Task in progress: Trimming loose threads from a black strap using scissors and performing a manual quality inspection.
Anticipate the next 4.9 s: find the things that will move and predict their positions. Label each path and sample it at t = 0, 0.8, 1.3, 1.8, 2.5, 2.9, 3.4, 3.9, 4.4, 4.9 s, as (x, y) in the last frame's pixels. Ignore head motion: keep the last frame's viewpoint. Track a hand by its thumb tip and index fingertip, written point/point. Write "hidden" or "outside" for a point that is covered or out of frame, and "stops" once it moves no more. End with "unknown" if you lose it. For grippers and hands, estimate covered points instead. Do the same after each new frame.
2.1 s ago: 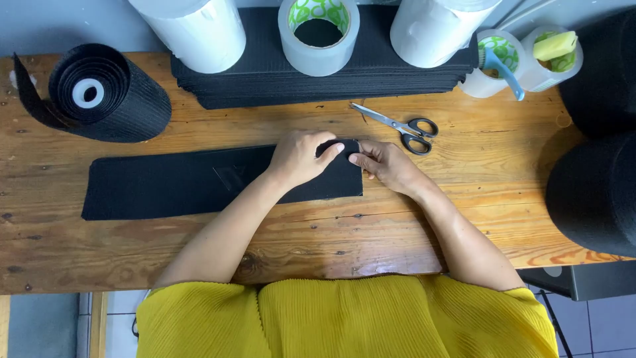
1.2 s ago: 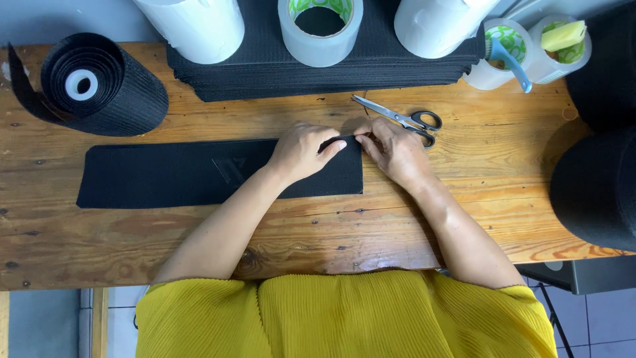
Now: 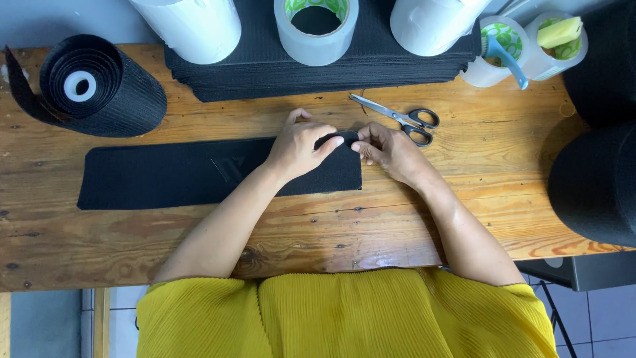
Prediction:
left hand: (339, 140)/(335, 137) (340, 134)/(335, 131) (344, 136)/(339, 137) (323, 123)/(328, 131) (342, 135)/(340, 134) (337, 134)/(331, 132) (337, 135)/(332, 133) (338, 139)/(335, 138) stops
right hand: (354, 151)/(358, 146) (359, 155)/(361, 165) (373, 141)/(367, 144) (352, 161)/(346, 159) (361, 151)/(361, 164) (356, 156)/(357, 157) (357, 159)/(359, 158) (358, 162)/(358, 162) (418, 129)/(423, 113) (420, 140)/(425, 123)

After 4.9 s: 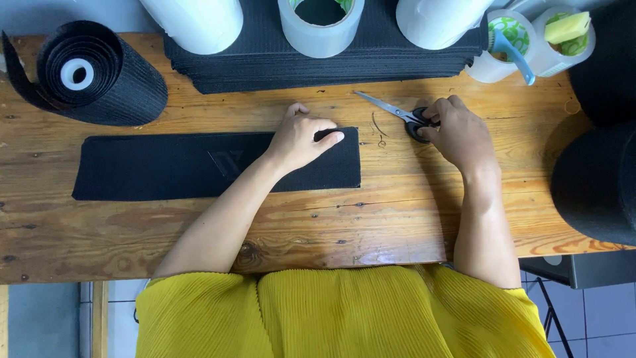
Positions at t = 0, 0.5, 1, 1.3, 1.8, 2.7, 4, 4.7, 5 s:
black-handled scissors: (405, 115) (403, 115) (395, 130) (386, 137) (380, 139) (375, 142) stops
right hand: (423, 136)/(429, 119) (422, 139)/(423, 121) (395, 152)/(407, 145) (390, 160)/(403, 155) (387, 162)/(392, 153) (379, 163)/(392, 161) stops

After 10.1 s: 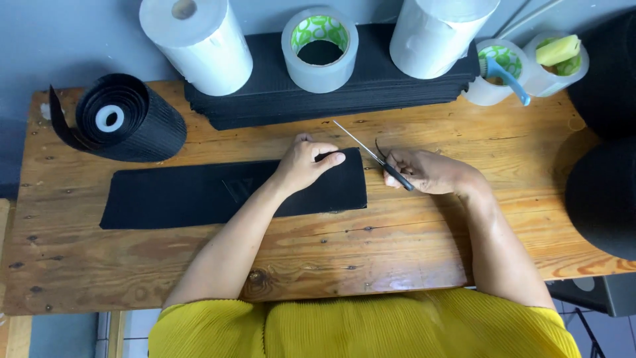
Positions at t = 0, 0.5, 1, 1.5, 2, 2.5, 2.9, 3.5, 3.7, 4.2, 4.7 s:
black-handled scissors: (380, 160) (377, 151) (382, 149) (393, 146) (389, 149) (401, 148) (386, 159) (381, 161) stops
right hand: (386, 184)/(392, 179) (376, 178)/(384, 165) (381, 175)/(391, 160) (397, 169)/(405, 156) (388, 178)/(404, 164) (403, 178)/(414, 160) (398, 189)/(401, 167) (392, 192)/(398, 167) (392, 192)/(397, 168) (387, 192)/(394, 169) (392, 193)/(395, 167)

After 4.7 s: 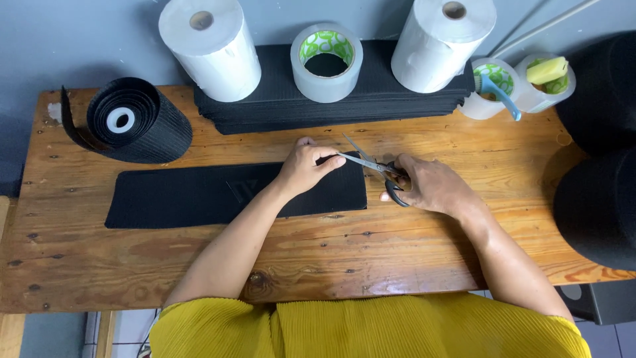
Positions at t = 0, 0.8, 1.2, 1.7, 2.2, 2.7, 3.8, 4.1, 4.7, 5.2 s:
right hand: (391, 197)/(394, 173) (383, 192)/(389, 171) (386, 193)/(389, 171) (386, 194)/(389, 173) (384, 191)/(390, 172) (385, 190)/(391, 173) (386, 190)/(393, 173) (384, 189)/(391, 170) (381, 189)/(389, 171) (379, 191)/(389, 172)

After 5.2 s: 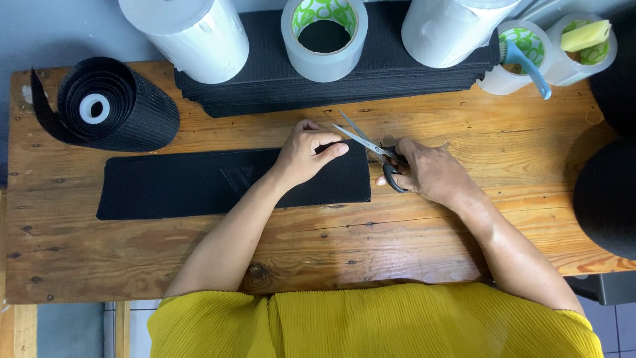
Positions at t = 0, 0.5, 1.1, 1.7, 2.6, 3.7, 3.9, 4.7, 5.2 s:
right hand: (383, 179)/(395, 157) (385, 180)/(396, 156) (383, 182)/(394, 160) (380, 194)/(399, 176) (379, 189)/(393, 179) (385, 187)/(400, 174) (388, 187)/(401, 173) (396, 180)/(406, 172) (400, 186)/(402, 169)

